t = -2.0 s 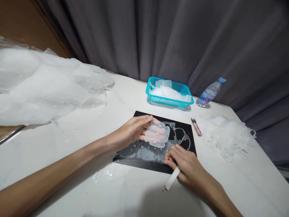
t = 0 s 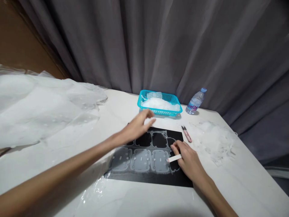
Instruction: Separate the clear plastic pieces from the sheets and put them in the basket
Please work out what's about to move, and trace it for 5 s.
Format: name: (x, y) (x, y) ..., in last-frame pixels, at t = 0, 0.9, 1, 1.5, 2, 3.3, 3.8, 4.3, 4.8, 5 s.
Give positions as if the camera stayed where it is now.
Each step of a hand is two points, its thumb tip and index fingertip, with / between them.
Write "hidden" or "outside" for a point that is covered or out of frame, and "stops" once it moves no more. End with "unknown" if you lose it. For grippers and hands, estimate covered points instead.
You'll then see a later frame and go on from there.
white craft knife: (175, 158) (184, 167) (184, 167) (181, 172) (182, 187) (180, 178) (174, 182) (182, 173) (186, 166) (199, 152)
clear molded plastic sheet: (144, 154) (146, 143) (146, 143) (146, 143) (146, 143) (146, 143) (145, 143) (146, 138) (145, 140) (153, 137)
clear plastic piece: (160, 162) (160, 162) (160, 162) (160, 162) (160, 162) (160, 162) (155, 149) (157, 147) (162, 147) (170, 140)
left hand: (156, 119)/(153, 117) (155, 176)/(159, 160) (155, 176)/(159, 159) (153, 178)/(160, 163) (156, 175)/(155, 168) (159, 159)/(158, 169) (155, 159)/(152, 168) (159, 153)/(160, 159) (156, 156)/(152, 166) (152, 156)/(147, 163)
right hand: (173, 145)/(174, 151) (165, 162)/(165, 164) (165, 163)/(164, 165) (164, 164)/(162, 166) (164, 164)/(157, 159) (162, 160)/(156, 156) (163, 154)/(157, 153) (162, 159)/(155, 155) (174, 144)/(169, 143) (183, 135)/(178, 134)

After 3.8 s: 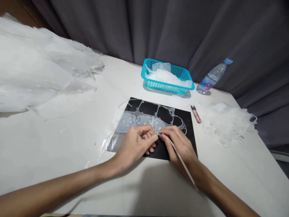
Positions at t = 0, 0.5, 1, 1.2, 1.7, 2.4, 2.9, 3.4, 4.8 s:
white craft knife: (180, 159) (193, 151) (196, 145) (213, 131) (198, 162) (188, 145) (186, 150) (197, 143) (176, 134)
clear molded plastic sheet: (147, 119) (149, 113) (148, 116) (158, 113) (152, 110) (152, 109) (153, 110) (153, 113) (159, 114)
clear plastic piece: (158, 126) (162, 123) (167, 124) (177, 117) (158, 126) (161, 125) (162, 126) (151, 134) (150, 134)
left hand: (159, 136)/(155, 144) (165, 130)/(164, 136) (161, 133)/(156, 142) (156, 132)/(149, 139) (163, 125)/(161, 133) (162, 126)/(165, 127) (164, 124)/(164, 123) (158, 138)/(157, 133) (156, 128)/(155, 129)
right hand: (169, 131)/(162, 130) (168, 136)/(160, 131) (182, 122)/(175, 120) (193, 113)/(187, 112) (168, 143)/(161, 136) (170, 130)/(170, 134) (170, 132)/(169, 135) (177, 132)/(176, 131) (158, 130)/(160, 131)

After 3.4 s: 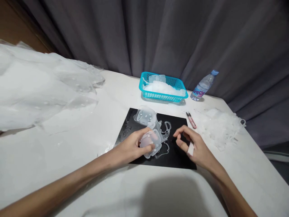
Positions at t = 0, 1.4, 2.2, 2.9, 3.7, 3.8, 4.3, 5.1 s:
white craft knife: (191, 149) (172, 142) (195, 136) (179, 144) (174, 155) (173, 157) (189, 152) (188, 152)
clear molded plastic sheet: (152, 123) (157, 124) (167, 129) (167, 125) (164, 130) (163, 131) (164, 134) (164, 134)
clear plastic piece: (150, 143) (149, 143) (150, 138) (150, 134) (148, 131) (147, 131) (142, 131) (143, 133)
left hand: (157, 146)/(156, 142) (155, 137)/(154, 138) (150, 128)/(151, 133) (141, 115)/(154, 125) (151, 132)/(151, 125) (151, 134)/(150, 126) (150, 131)/(147, 125) (152, 133)/(151, 131)
right hand: (175, 139)/(173, 138) (157, 139)/(159, 140) (188, 137)/(184, 136) (173, 138)/(176, 137) (170, 144)/(168, 147) (165, 149)/(166, 149) (184, 158)/(172, 138) (195, 119)/(194, 121)

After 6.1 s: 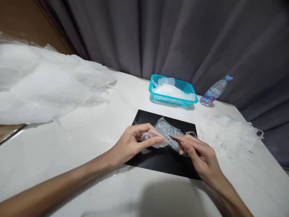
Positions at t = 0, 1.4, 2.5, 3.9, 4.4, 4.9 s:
white craft knife: (207, 165) (207, 165) (207, 165) (207, 165) (207, 165) (194, 152)
pink thread snips: (180, 141) (173, 144) (178, 146) (205, 127) stops
clear molded plastic sheet: (171, 133) (169, 132) (171, 132) (174, 138) (171, 136) (170, 136)
clear plastic piece: (155, 139) (157, 142) (157, 147) (153, 139) hidden hidden
left hand: (163, 139)/(162, 140) (163, 144)/(161, 145) (164, 145)/(160, 149) (159, 132)/(157, 133) (164, 78)/(162, 77) (163, 144)/(167, 136)
right hand: (182, 144)/(171, 139) (178, 148)/(166, 138) (166, 144)/(165, 148) (187, 137)/(189, 136) (188, 141)/(190, 144) (191, 130)/(187, 127)

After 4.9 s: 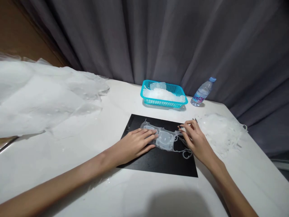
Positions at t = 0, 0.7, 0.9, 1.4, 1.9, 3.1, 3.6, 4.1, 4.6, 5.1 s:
white craft knife: (181, 150) (166, 137) (168, 139) (171, 134) (188, 140) (153, 145) (161, 139) (163, 152) (160, 156) (163, 157)
clear molded plastic sheet: (162, 138) (141, 151) (139, 152) (141, 144) (143, 136) stops
left hand: (155, 147)/(160, 138) (137, 146)/(138, 137) (138, 151)/(130, 149) (140, 122)/(139, 123) (137, 176)/(148, 159) (141, 173)/(150, 152) (141, 171)/(150, 152) stops
right hand: (182, 131)/(178, 128) (166, 139)/(168, 141) (168, 141)/(171, 143) (168, 136)/(170, 137) (195, 126)/(179, 128) (157, 154)/(160, 137) (162, 136)/(153, 138) (153, 151)/(152, 153) (151, 153)/(147, 155) (155, 153)/(151, 155)

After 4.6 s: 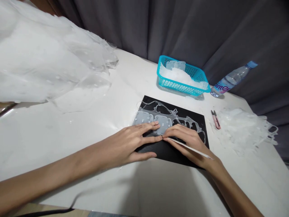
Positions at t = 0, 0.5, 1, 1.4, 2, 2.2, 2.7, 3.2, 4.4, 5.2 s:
white craft knife: (190, 148) (192, 149) (186, 160) (188, 148) (206, 122) (199, 141) (182, 139) (179, 136) (169, 132) (172, 149)
clear molded plastic sheet: (163, 121) (163, 121) (163, 121) (163, 121) (164, 121) (159, 122) (160, 119) (158, 115) (151, 120) (162, 114)
clear plastic piece: (163, 125) (163, 125) (163, 125) (162, 119) (175, 104) (160, 114) (152, 124) (153, 127) (166, 158) (159, 129)
left hand: (155, 156)/(165, 138) (154, 155)/(165, 138) (154, 154)/(163, 138) (154, 152)/(162, 138) (158, 141)/(161, 131) (158, 101)/(158, 121) (160, 122)/(159, 120) (168, 126)/(162, 124) (168, 151)/(168, 159) (161, 126)/(161, 127)
right hand: (168, 139)/(163, 141) (172, 141)/(167, 141) (167, 140)/(159, 132) (172, 125)/(163, 121) (192, 103)/(184, 103) (173, 125)/(161, 116) (174, 118)/(165, 120) (167, 122)/(166, 125) (166, 122)/(168, 126) (164, 135)/(165, 133)

